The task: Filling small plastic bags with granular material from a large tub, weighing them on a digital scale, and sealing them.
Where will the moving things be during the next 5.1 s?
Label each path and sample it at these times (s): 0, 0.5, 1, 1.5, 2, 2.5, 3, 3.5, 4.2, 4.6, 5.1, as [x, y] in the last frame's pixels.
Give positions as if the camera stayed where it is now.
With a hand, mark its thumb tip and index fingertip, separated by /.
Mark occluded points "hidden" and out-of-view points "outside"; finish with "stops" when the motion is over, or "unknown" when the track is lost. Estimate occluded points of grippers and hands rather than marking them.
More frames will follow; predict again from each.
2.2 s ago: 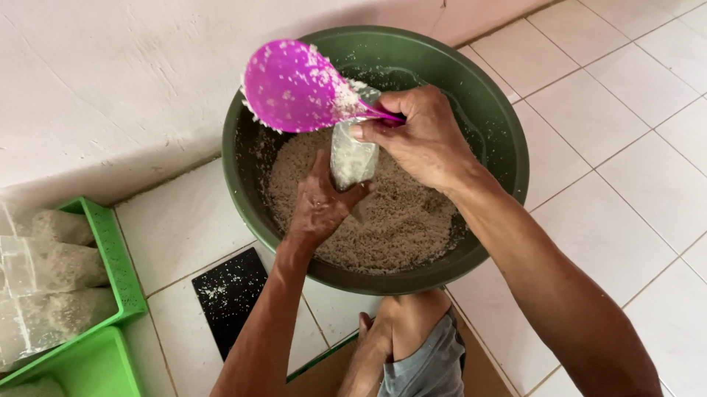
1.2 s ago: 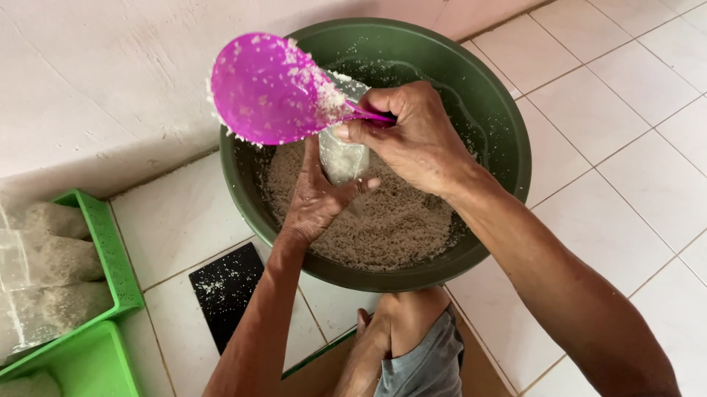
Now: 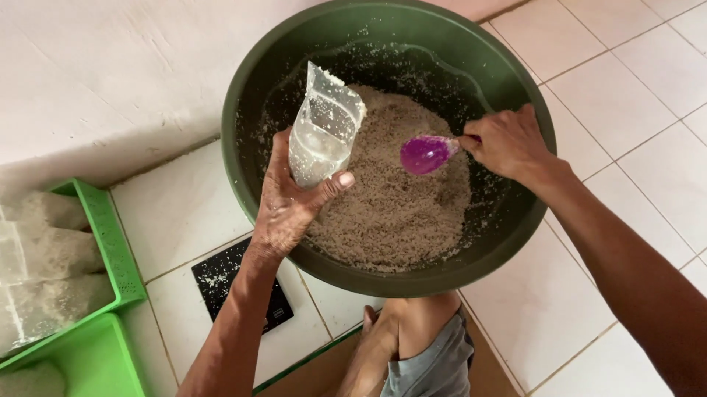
purple plastic scoop: [433, 152] [389, 192] [414, 170] [445, 87] [381, 126] [339, 107] [419, 94] [365, 189] [367, 195] [380, 191] [380, 191]
clear plastic zip bag: [325, 130] [324, 132] [341, 139] [350, 146] [352, 147] [331, 135] [323, 127] [313, 129] [328, 125] [332, 126] [362, 142]
left hand: [353, 185]/[316, 125] [356, 181]/[305, 118] [364, 186]/[316, 126] [369, 204]/[323, 141] [369, 200]/[324, 141] [354, 186]/[310, 143] [344, 178]/[304, 139] [346, 163]/[302, 139] [357, 157]/[313, 138] [363, 163]/[320, 141] [377, 179]/[343, 164]
right hand: [465, 143]/[467, 140] [396, 195]/[403, 197] [440, 160]/[449, 170] [502, 57]/[509, 73] [414, 96]/[434, 98] [430, 79]/[411, 58] [513, 77]/[527, 98] [396, 175]/[397, 175] [385, 183]/[377, 176] [390, 135]/[400, 131] [402, 167]/[415, 168]

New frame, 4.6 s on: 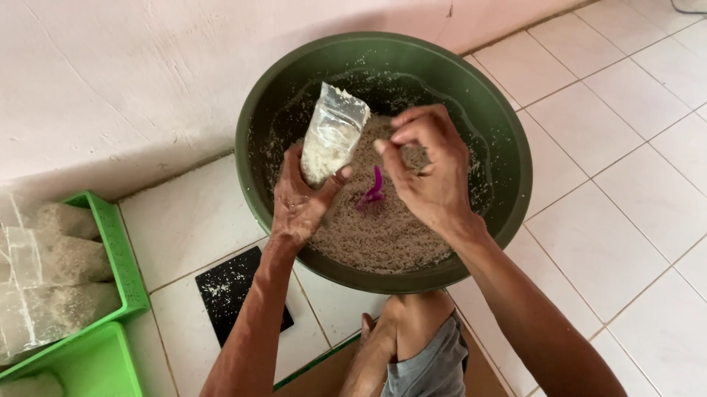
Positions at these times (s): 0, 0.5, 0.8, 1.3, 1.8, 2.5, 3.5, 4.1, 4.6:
clear plastic zip bag: [333, 135] [359, 150] [358, 151] [350, 144] [405, 209] [414, 202] [406, 182] [398, 145] [383, 138]
left hand: [361, 166]/[321, 149] [373, 182]/[342, 171] [371, 186]/[338, 172] [368, 187]/[328, 149] [366, 196]/[356, 159] [372, 187]/[357, 164] [409, 194]/[370, 152] [423, 208]/[372, 157] [418, 223]/[348, 156]
right hand: [385, 142]/[394, 138] [395, 171]/[407, 172] [392, 158]/[404, 134] [382, 149]/[378, 156] [436, 202]/[412, 197] [452, 197]/[435, 194] [438, 177]/[437, 182] [423, 135]/[429, 131] [406, 129]/[413, 126]

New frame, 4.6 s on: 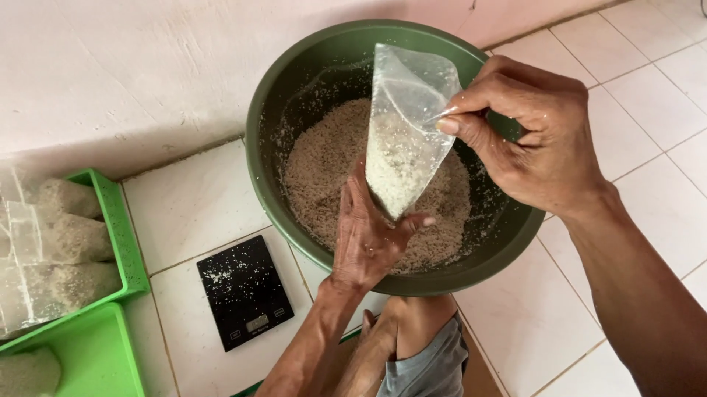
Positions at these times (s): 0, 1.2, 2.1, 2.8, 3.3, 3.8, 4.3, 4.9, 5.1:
clear plastic zip bag: [405, 132] [191, 291] [210, 284] [211, 276] stops
left hand: [438, 223]/[370, 149] [148, 296]/[144, 297] [183, 299]/[172, 293] [165, 329]/[165, 327] [158, 340]/[156, 337] [158, 338]/[157, 336] [158, 337]/[158, 336] [162, 325]/[167, 321] [159, 303]/[160, 295]
right hand: [437, 124]/[446, 121] [227, 267]/[222, 277] [237, 281]/[224, 274] [250, 270]/[236, 245] [290, 284]/[283, 260] [289, 283]/[284, 263] [292, 284]/[284, 266] [267, 273]/[263, 261] [246, 263]/[241, 248]

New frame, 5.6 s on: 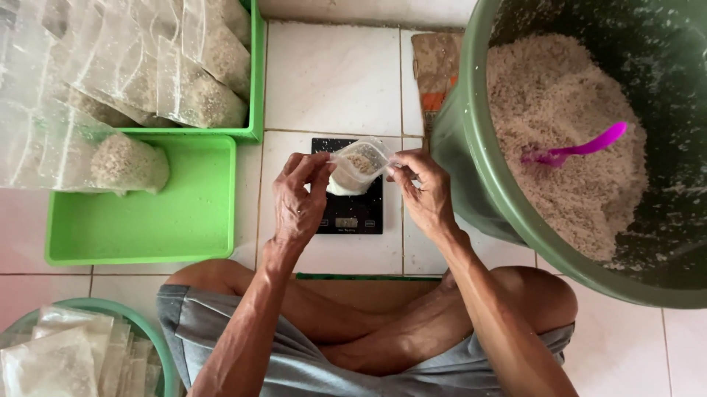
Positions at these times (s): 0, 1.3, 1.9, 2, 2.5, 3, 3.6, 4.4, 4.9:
clear plastic zip bag: [357, 168] [405, 173] [400, 191] [410, 201] [434, 230] [429, 244] [404, 257] [379, 266] [370, 266]
left hand: [333, 163]/[333, 156] [356, 147]/[364, 168] [360, 193]/[351, 155] [398, 209]/[392, 151] [432, 211]/[423, 211] [429, 226]/[420, 235] [387, 233]/[383, 241] [367, 243]/[358, 252] [342, 249]/[340, 258]
right hand: [392, 167]/[389, 159] [469, 150]/[466, 159] [462, 171]/[465, 178] [453, 177]/[459, 184] [459, 194]/[466, 207] [453, 219]/[452, 218] [430, 225]/[429, 225] [394, 248]/[394, 258] [391, 249]/[387, 259]

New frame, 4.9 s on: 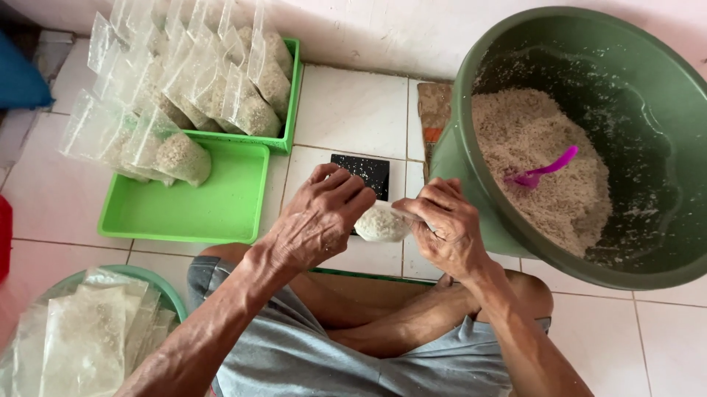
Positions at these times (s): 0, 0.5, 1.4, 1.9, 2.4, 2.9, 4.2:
clear plastic zip bag: [382, 221] [378, 220] [307, 222] [189, 159] [199, 157] [199, 158] [208, 158]
left hand: [364, 198]/[362, 208] [345, 194]/[342, 205] [317, 245]/[289, 204] [218, 174]/[187, 172] [221, 174]/[185, 168] [219, 175]/[183, 171] [219, 184]/[187, 185]
right hand: [399, 204]/[395, 210] [397, 203]/[397, 205] [318, 198]/[313, 192] [324, 172]/[319, 150] [394, 196]/[389, 178] [470, 169]/[474, 155] [455, 177]/[461, 160]

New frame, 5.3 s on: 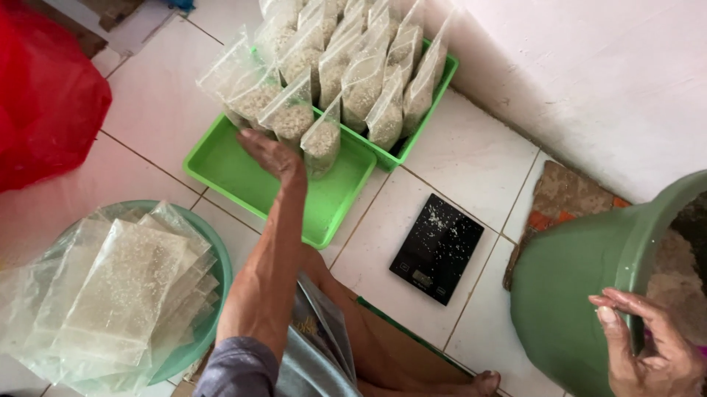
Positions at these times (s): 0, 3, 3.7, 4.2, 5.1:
clear plastic zip bag: [119, 292] [164, 252] [478, 308] [504, 332] outside
left hand: [249, 134]/[238, 127] [148, 249]/[163, 230] [485, 295]/[479, 288] [515, 313]/[510, 315] outside

